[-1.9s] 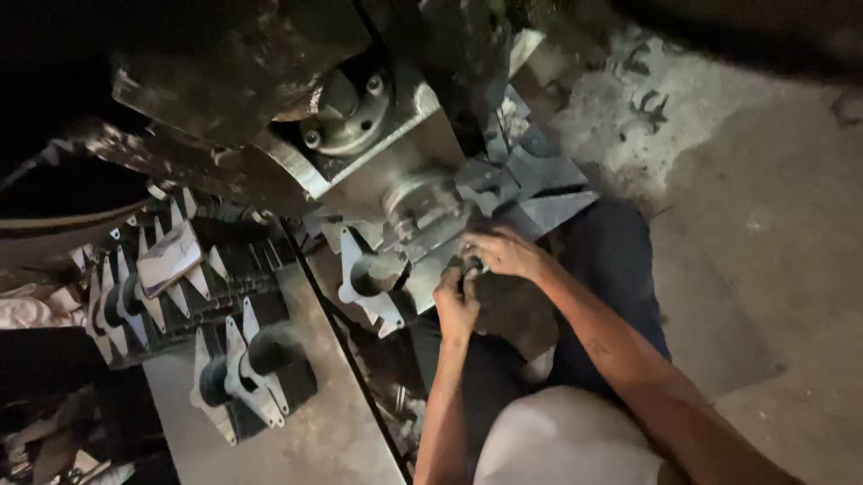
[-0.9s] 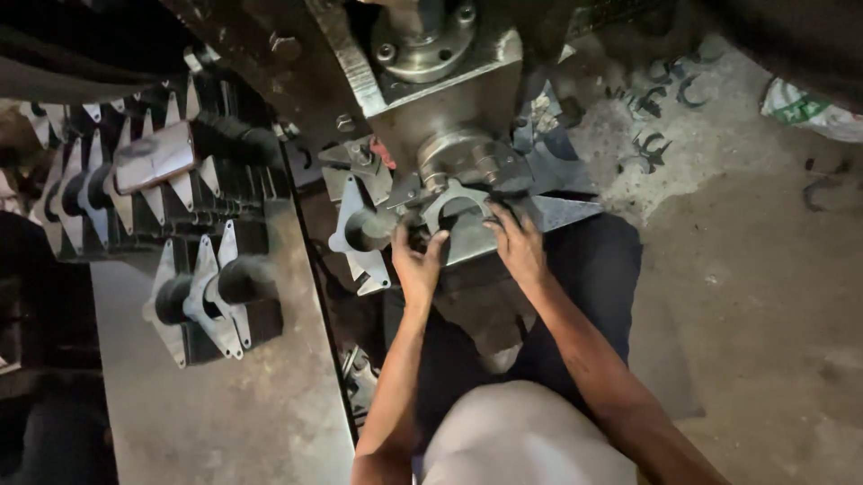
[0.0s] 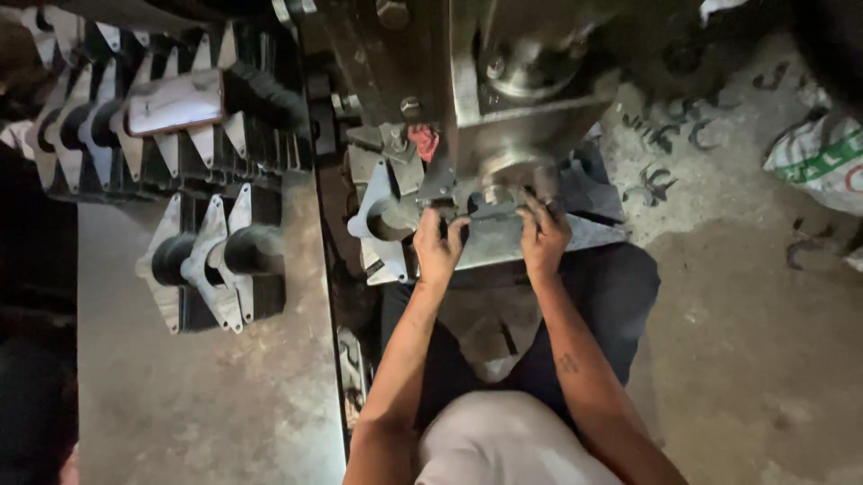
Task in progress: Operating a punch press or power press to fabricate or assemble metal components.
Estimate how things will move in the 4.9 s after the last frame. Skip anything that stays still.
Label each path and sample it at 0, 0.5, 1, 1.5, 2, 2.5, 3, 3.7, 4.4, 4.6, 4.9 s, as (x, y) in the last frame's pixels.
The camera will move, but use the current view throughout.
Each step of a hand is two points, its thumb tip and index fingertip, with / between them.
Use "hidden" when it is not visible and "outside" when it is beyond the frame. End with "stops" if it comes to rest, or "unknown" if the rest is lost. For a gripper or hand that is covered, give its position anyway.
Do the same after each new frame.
grey metal bracket plate: (367, 224) (372, 216) (457, 244) (457, 217) (457, 214) (480, 216) (474, 229) (493, 235) (517, 211) (513, 200) (476, 199)
left hand: (461, 215)/(449, 213) (352, 214)/(333, 214) (447, 227)/(434, 245) (450, 224)/(453, 249) (462, 254)/(461, 255) (462, 256)/(448, 232) (451, 214)/(452, 215) (478, 252)/(472, 256) (490, 240)/(512, 215) (486, 226)/(500, 203) (457, 235)/(426, 219)
right hand: (525, 208)/(525, 196) (509, 206)/(518, 202) (509, 235)/(495, 247) (479, 227)/(475, 235) (482, 226)/(477, 240) (534, 212)/(500, 228) (525, 235)/(511, 231) (489, 248)/(487, 243) (530, 222)/(544, 206) (515, 227)/(538, 206) (511, 228)/(516, 208)

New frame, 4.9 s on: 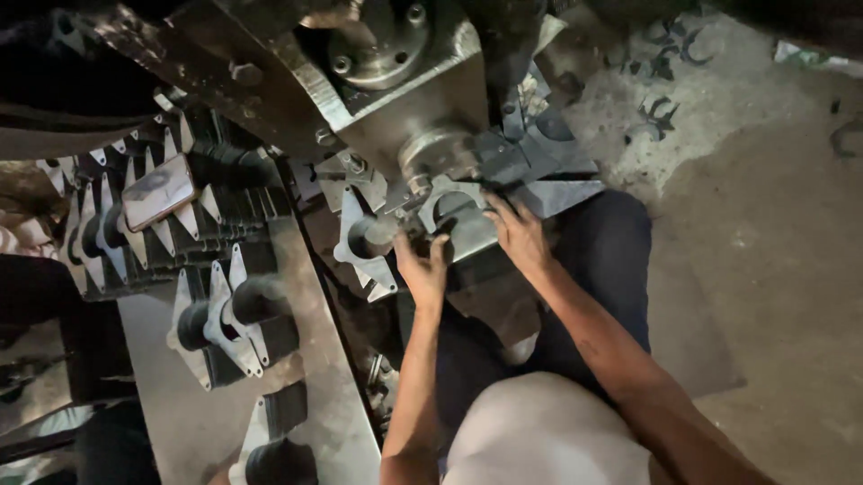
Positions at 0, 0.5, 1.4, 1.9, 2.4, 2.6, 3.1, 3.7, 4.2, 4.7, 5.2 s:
grey metal bracket plate: (448, 195) (466, 205) (450, 201) hidden hidden hidden hidden hidden hidden hidden hidden
grey metal bracket plate: (351, 245) (351, 245) (365, 241) (443, 239) (436, 221) (435, 221) (458, 216) (450, 227) (472, 225) (479, 221) (467, 203)
left hand: (442, 233)/(410, 227) (436, 224)/(425, 229) (352, 239)/(341, 259) (424, 227)/(424, 236) (440, 237)/(452, 255) (451, 247)/(457, 261) (459, 234)/(438, 213) (453, 233)/(459, 230) (471, 249)/(470, 250) (480, 257)/(476, 244) (461, 224)/(453, 210)
right hand: (490, 211)/(487, 192) (496, 195)/(498, 187) (478, 199)/(485, 179) (473, 237)/(468, 232) (469, 226)/(467, 235) (465, 223)/(465, 236) (495, 208)/(482, 223) (471, 255)/(468, 256) (474, 241)/(464, 232) (471, 222)/(492, 170) (495, 220)/(505, 193)

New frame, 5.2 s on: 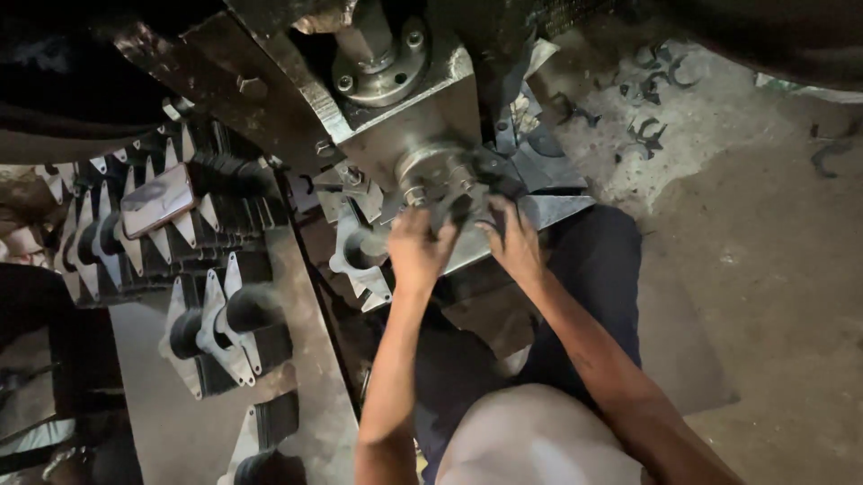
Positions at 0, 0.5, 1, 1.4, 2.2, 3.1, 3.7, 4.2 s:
grey metal bracket plate: (347, 256) (347, 256) (347, 256) (347, 256) (423, 243) (426, 232) (435, 235) (457, 239)
left hand: (450, 227)/(442, 213) (425, 235)/(419, 237) (426, 231)/(420, 233) (396, 241)/(387, 236) (419, 230)/(424, 249) (434, 270)/(415, 262) (434, 226)/(436, 218) (453, 255)/(451, 255)
right hand: (483, 223)/(492, 197) (484, 209)/(485, 199) (486, 209)/(489, 204) (475, 211)/(490, 196) (465, 248)/(462, 259) (493, 215)/(493, 234) (492, 232)/(482, 240) (470, 241)/(457, 234)

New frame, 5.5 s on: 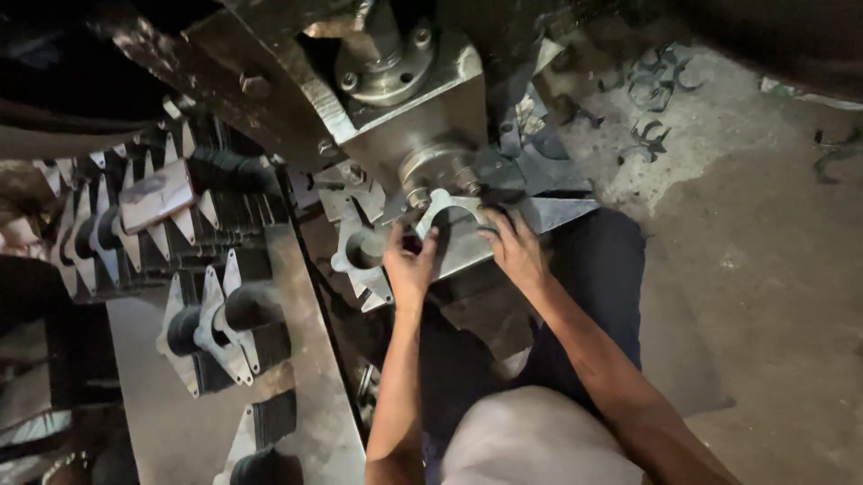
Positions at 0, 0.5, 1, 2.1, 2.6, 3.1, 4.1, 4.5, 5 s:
grey metal bracket plate: (348, 256) (348, 256) (348, 256) (436, 250) (422, 225) (433, 227) (463, 236) (469, 233) (490, 212)
left hand: (434, 230)/(418, 217) (434, 232)/(423, 232) (434, 228)/(421, 236) (425, 240)/(422, 243) (433, 239)/(441, 251) (444, 252)/(424, 239) (463, 251)/(463, 246) (466, 251)/(462, 251) (481, 229)/(490, 203)
right hand: (484, 230)/(485, 209) (491, 209)/(496, 201) (487, 204)/(493, 198) (482, 250)/(480, 258) (463, 235)/(462, 246) (500, 201)/(478, 225) (489, 241)/(474, 232) (487, 240)/(472, 231) (501, 222)/(507, 201)

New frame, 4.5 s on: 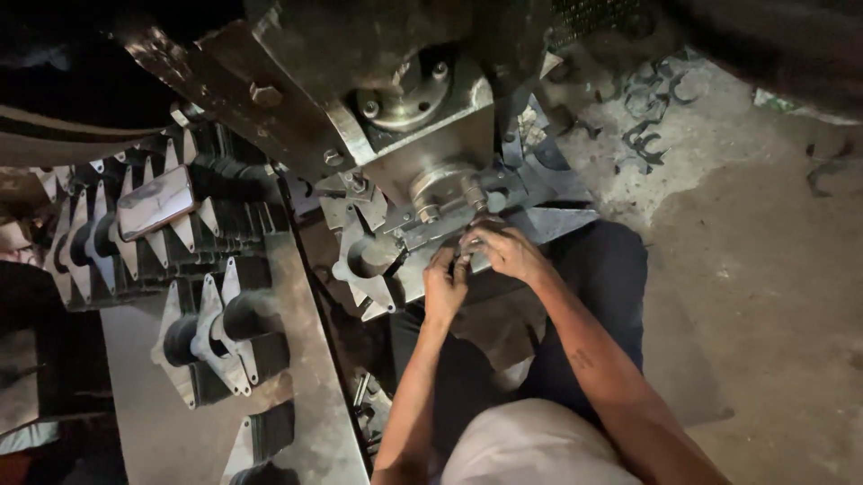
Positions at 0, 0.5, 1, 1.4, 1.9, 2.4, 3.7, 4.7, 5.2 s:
grey metal bracket plate: (467, 238) (488, 217) (447, 216) (454, 228) (458, 225) (445, 226) hidden hidden hidden
grey metal bracket plate: (349, 265) (349, 265) (349, 265) (349, 265) (349, 265) (365, 256) (425, 240) (457, 248) (462, 252)
left hand: (463, 258)/(459, 258) (478, 235)/(487, 210) (436, 245)/(417, 240) (435, 240)/(428, 243) (434, 238)/(430, 240) (353, 257)/(339, 275) (434, 262)/(442, 269) (450, 258)/(452, 251) (458, 264)/(453, 264)
right hand: (483, 246)/(469, 238) (497, 228)/(503, 207) (486, 232)/(486, 214) (492, 214)/(490, 203) (494, 211)/(498, 202) (493, 215)/(498, 202) (461, 242)/(458, 253) (479, 253)/(472, 251) (473, 254)/(463, 248)

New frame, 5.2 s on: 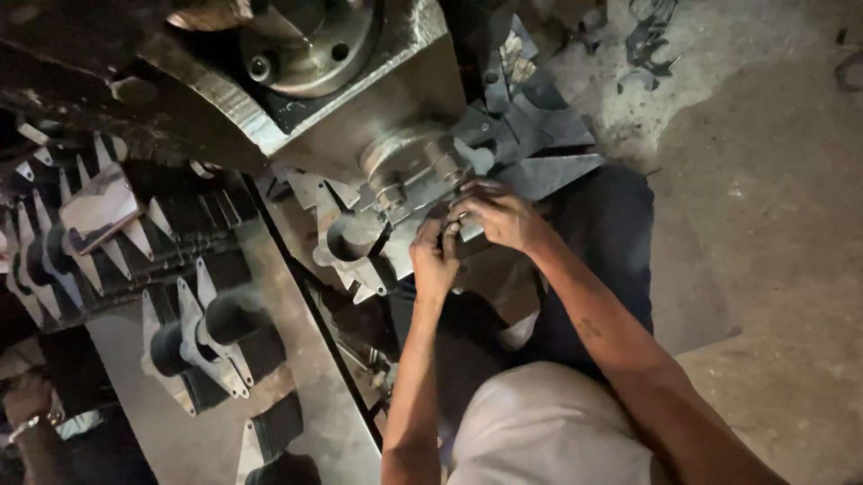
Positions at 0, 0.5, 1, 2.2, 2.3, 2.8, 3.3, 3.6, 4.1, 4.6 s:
grey metal bracket plate: (454, 213) (468, 195) (431, 179) (450, 195) (439, 200) (581, 143) hidden hidden hidden hidden
grey metal bracket plate: (332, 248) (332, 248) (332, 248) (332, 248) (332, 248) (342, 242) (425, 223) (412, 209) (427, 221) (435, 229)
left hand: (453, 226)/(447, 227) (455, 247)/(462, 216) (422, 203)/(402, 192) (422, 213)/(410, 213) (410, 220)/(388, 213) (324, 240)/(318, 254) (417, 213)/(423, 224) (419, 226)/(433, 239) (436, 241)/(416, 235) (417, 213)/(419, 204)
right hand: (467, 214)/(455, 209) (480, 196)/(486, 146) (475, 198)/(482, 174) (479, 178)/(488, 169) (473, 186)/(487, 165) (589, 117)/(579, 128) (460, 229)/(456, 236) (463, 218)/(463, 228) (480, 203)/(450, 228) (497, 216)/(473, 210)

